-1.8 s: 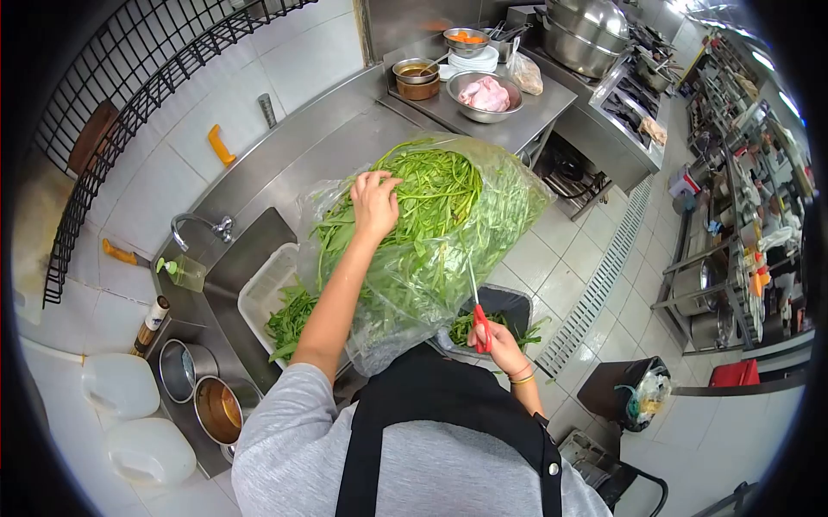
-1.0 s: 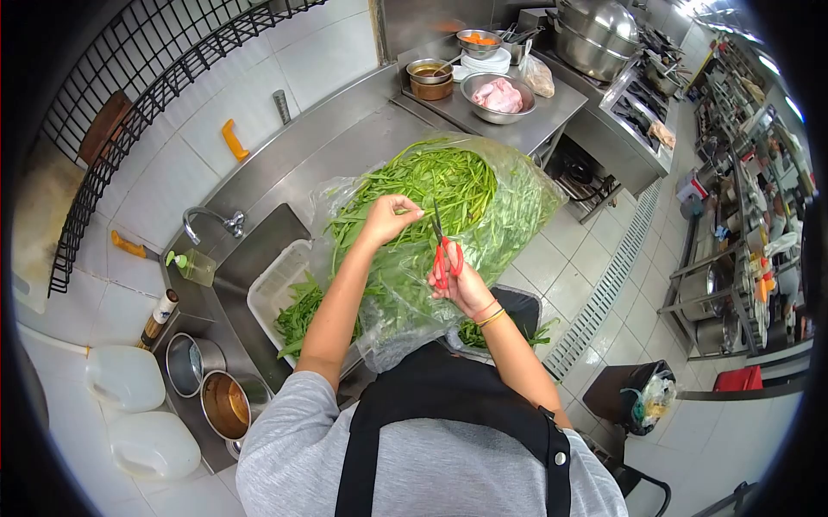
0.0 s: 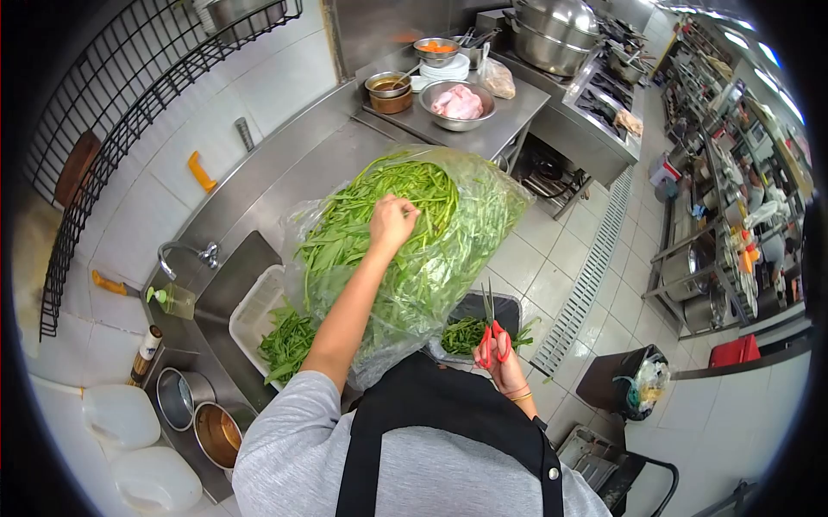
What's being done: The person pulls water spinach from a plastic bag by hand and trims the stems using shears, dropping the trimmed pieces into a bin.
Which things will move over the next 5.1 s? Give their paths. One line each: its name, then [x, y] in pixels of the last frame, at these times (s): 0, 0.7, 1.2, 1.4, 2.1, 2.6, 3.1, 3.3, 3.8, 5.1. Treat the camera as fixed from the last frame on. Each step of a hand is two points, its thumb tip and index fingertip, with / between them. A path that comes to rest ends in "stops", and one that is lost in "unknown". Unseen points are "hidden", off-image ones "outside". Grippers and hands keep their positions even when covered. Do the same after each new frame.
red-handled shears: [492, 327] [435, 300] [389, 274] [397, 281] [437, 272] [475, 323] [506, 326] [523, 318] [510, 343] [506, 339]
short water spinach stem: [417, 213] [357, 260] [353, 270] [342, 265] hidden hidden hidden hidden hidden hidden
leafy water spinach stalk: hidden hidden hidden hidden hidden [386, 179] [382, 148] [487, 214] [494, 287] [502, 310]
left hand: [416, 215]/[409, 214] [344, 260]/[340, 258] [347, 268]/[344, 267] [339, 269]/[336, 269] [345, 256]/[335, 243] [377, 187]/[381, 174] [392, 172]/[398, 154] [481, 233]/[486, 218] [489, 282]/[493, 278] [498, 308]/[498, 306]
right hand: [507, 330]/[486, 357] [443, 309]/[442, 335] [397, 271]/[396, 300] [404, 283]/[410, 308] [448, 276]/[441, 305] [485, 328]/[471, 353] [513, 333]/[495, 354] [531, 325]/[506, 341] [513, 336]/[500, 357] [511, 338]/[500, 357]

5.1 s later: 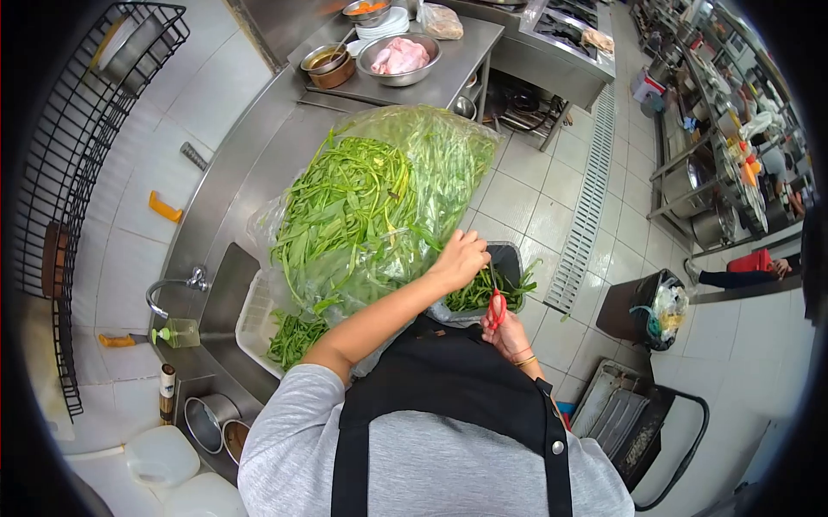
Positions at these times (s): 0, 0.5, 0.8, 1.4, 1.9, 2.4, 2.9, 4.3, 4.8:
red-handled shears: [495, 299] [492, 282] [487, 276] [500, 283] [527, 287] [559, 294] [495, 286] [512, 302] [486, 289]
long water spinach stalk: hidden [369, 200] [322, 151] [375, 114] [413, 141] hidden hidden hidden hidden
leafy water spinach sprig: hidden hidden hidden hidden hidden hidden [326, 231] [389, 289] hidden
left hand: [482, 265]/[481, 263] [367, 199]/[355, 197] [322, 150]/[326, 151] [267, 143]/[276, 141] [304, 160]/[311, 160] [356, 205]/[333, 215] [340, 207]/[341, 210] [414, 284]/[412, 285] [314, 269]/[310, 256]
right hand: [500, 297]/[493, 319] [502, 281]/[483, 307] [499, 276]/[481, 306] [512, 286]/[493, 315] [537, 290]/[515, 315] [568, 290]/[548, 309] [502, 293]/[488, 318] [518, 305]/[506, 333] [492, 294]/[489, 323]

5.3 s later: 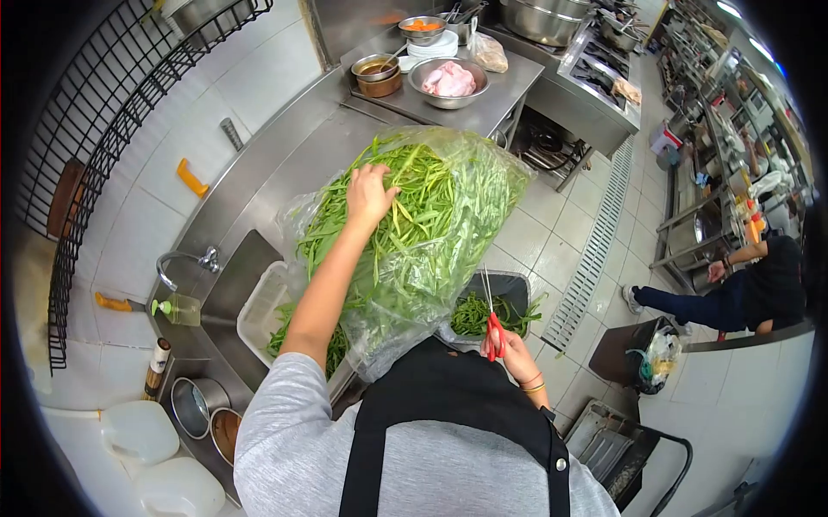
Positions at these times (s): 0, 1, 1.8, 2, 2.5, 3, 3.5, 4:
red-handled shears: [492, 318] [472, 220] [473, 168] [510, 140] [485, 212] [520, 238] [494, 224] [515, 266]
left hand: [395, 190]/[388, 176] [455, 248]/[448, 251] [464, 223]/[453, 219] [465, 255]/[466, 255] [437, 319]/[444, 316] [391, 336]/[391, 321] [434, 270]/[429, 230] [425, 262]/[411, 256]
right hand: [492, 330]/[487, 347] [456, 245]/[478, 225] [455, 185]/[491, 173] [495, 132]/[516, 144] [477, 225]/[497, 216] [499, 253]/[515, 241] [476, 220]/[489, 220] [509, 260]/[507, 281]

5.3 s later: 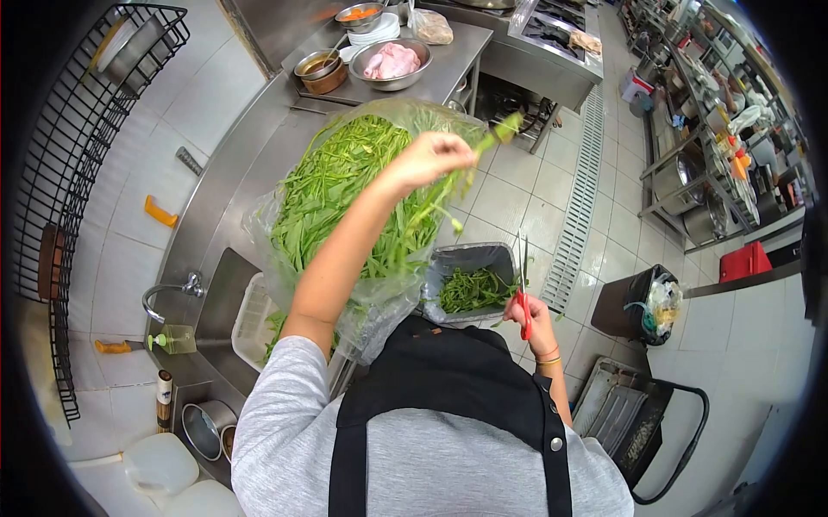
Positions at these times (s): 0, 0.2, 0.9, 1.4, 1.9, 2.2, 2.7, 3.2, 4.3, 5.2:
red-handled shears: [523, 295] [517, 269] [519, 261] [513, 293] [504, 308] [491, 294] [489, 297] [489, 295] [522, 285] [516, 290]
water spinach stalk with yellowed leaves: [476, 153] [492, 222] [472, 221] [469, 242] [479, 246] [484, 268] hidden hidden hidden hidden
thin water spinach stalk: hidden hidden hidden hidden hidden hidden hidden [375, 179] [464, 246] [255, 250]
left hand: [472, 159]/[471, 163] [486, 226]/[478, 222] [440, 183]/[447, 191] [452, 232]/[452, 232] [464, 236]/[464, 237] [471, 259]/[471, 260] [392, 186]/[368, 182] [375, 179]/[366, 178] [457, 288]/[449, 276] [246, 253]/[252, 257]
right hand: [509, 306]/[510, 310] [512, 277]/[504, 295] [522, 265]/[510, 293] [530, 284]/[513, 311] [517, 302]/[507, 342] [500, 286]/[489, 321] [493, 291]/[485, 322] [491, 292]/[485, 321] [528, 282]/[516, 311] [517, 288]/[508, 313]

